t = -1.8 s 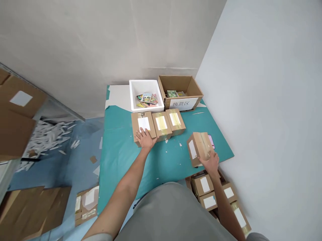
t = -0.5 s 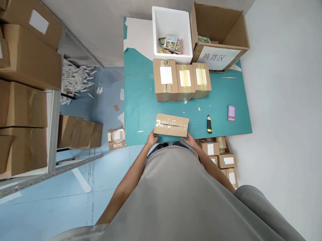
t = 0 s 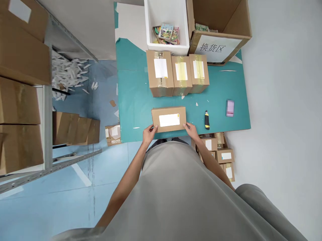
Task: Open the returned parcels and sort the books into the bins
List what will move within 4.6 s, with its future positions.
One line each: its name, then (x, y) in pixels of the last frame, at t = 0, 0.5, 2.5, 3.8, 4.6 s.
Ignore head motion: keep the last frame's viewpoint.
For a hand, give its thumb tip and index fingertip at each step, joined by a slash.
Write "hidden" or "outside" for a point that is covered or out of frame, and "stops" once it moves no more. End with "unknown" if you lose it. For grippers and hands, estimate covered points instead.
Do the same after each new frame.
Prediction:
small taped cardboard parcel: (169, 119) (168, 115) hidden (171, 119) (178, 117)

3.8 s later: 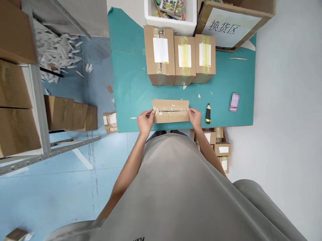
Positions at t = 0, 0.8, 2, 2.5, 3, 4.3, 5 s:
small taped cardboard parcel: (171, 111) (178, 109) (152, 111) (171, 110) (182, 109) (167, 111) (165, 114)
left hand: (154, 111)/(154, 111) (180, 121)/(179, 112) (134, 113)/(135, 114) (156, 113)/(156, 112) (189, 124)/(189, 114) (148, 122)/(150, 121) (142, 95)/(137, 91)
right hand: (188, 108)/(187, 110) (198, 110)/(195, 114) (149, 126)/(147, 113) (186, 112)/(187, 107) (198, 107)/(198, 107) (180, 122)/(182, 121) (193, 94)/(199, 91)

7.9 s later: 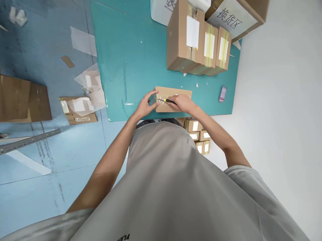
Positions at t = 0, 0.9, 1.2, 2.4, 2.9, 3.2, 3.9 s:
small taped cardboard parcel: (173, 99) (172, 100) (171, 100) (175, 97) (179, 97) stops
black and yellow utility knife: (170, 101) (195, 102) (197, 102) (194, 96) (183, 103) (175, 103) (171, 105)
right hand: (168, 103)/(167, 102) (194, 103)/(195, 104) (197, 104)/(197, 106) (191, 99)/(190, 101) (183, 105)/(181, 97) (175, 105)/(173, 97) (173, 110)/(172, 102)

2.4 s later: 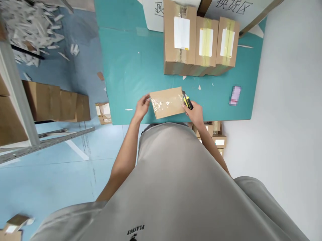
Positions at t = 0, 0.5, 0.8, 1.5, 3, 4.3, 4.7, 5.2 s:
black and yellow utility knife: (187, 101) (169, 109) (162, 110) (157, 112) (188, 107) (188, 110) (187, 110) (190, 101)
right hand: (182, 104)/(184, 106) (167, 112)/(169, 103) (160, 112)/(162, 103) (157, 118)/(160, 108) (189, 111)/(187, 100) (188, 113)/(189, 102) (186, 114)/(190, 105) (188, 103)/(186, 101)

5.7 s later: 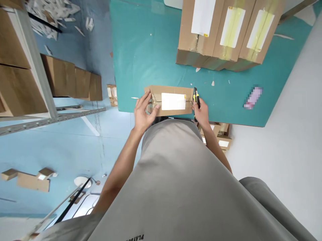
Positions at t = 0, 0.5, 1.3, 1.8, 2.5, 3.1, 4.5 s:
small taped cardboard parcel: (170, 101) (183, 100) (184, 99) (183, 100) (174, 99) (209, 98) (212, 98)
black and yellow utility knife: (200, 98) (200, 97) (173, 100) (211, 103) (202, 106) (233, 99) (201, 106)
left hand: (160, 107)/(153, 92) (171, 103)/(168, 92) (171, 102)/(170, 92) (169, 102)/(168, 92) (156, 100)/(153, 90) (194, 100)/(191, 91) (199, 92)/(195, 89)

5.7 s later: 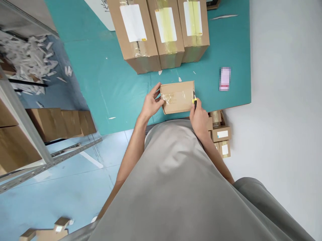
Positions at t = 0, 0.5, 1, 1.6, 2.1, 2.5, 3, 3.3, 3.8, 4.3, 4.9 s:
small taped cardboard parcel: (178, 97) (178, 97) (178, 98) (177, 98) (175, 96) (176, 98) (177, 99) (177, 100) (179, 99) (178, 98) (154, 103)
black and yellow utility knife: (195, 102) (194, 102) (194, 102) (200, 102) (196, 98) (199, 105) (199, 105) (198, 100) (216, 92) (205, 91) (204, 96)
left hand: (167, 99)/(162, 82) (168, 101)/(163, 84) (163, 102)/(163, 85) (185, 105)/(183, 84) (191, 108)/(192, 91) (191, 106)/(192, 93) (191, 108)/(192, 94) (191, 108)/(192, 95) (185, 104)/(184, 89) (167, 104)/(159, 90) (132, 105)/(129, 103)
right hand: (194, 105)/(196, 99) (194, 104)/(196, 99) (195, 105)/(198, 98) (198, 104)/(200, 97) (194, 102)/(197, 93) (198, 110)/(200, 103) (197, 111)/(199, 102) (196, 106)/(198, 99) (212, 96)/(216, 90) (200, 96)/(201, 94) (172, 95)/(171, 100)

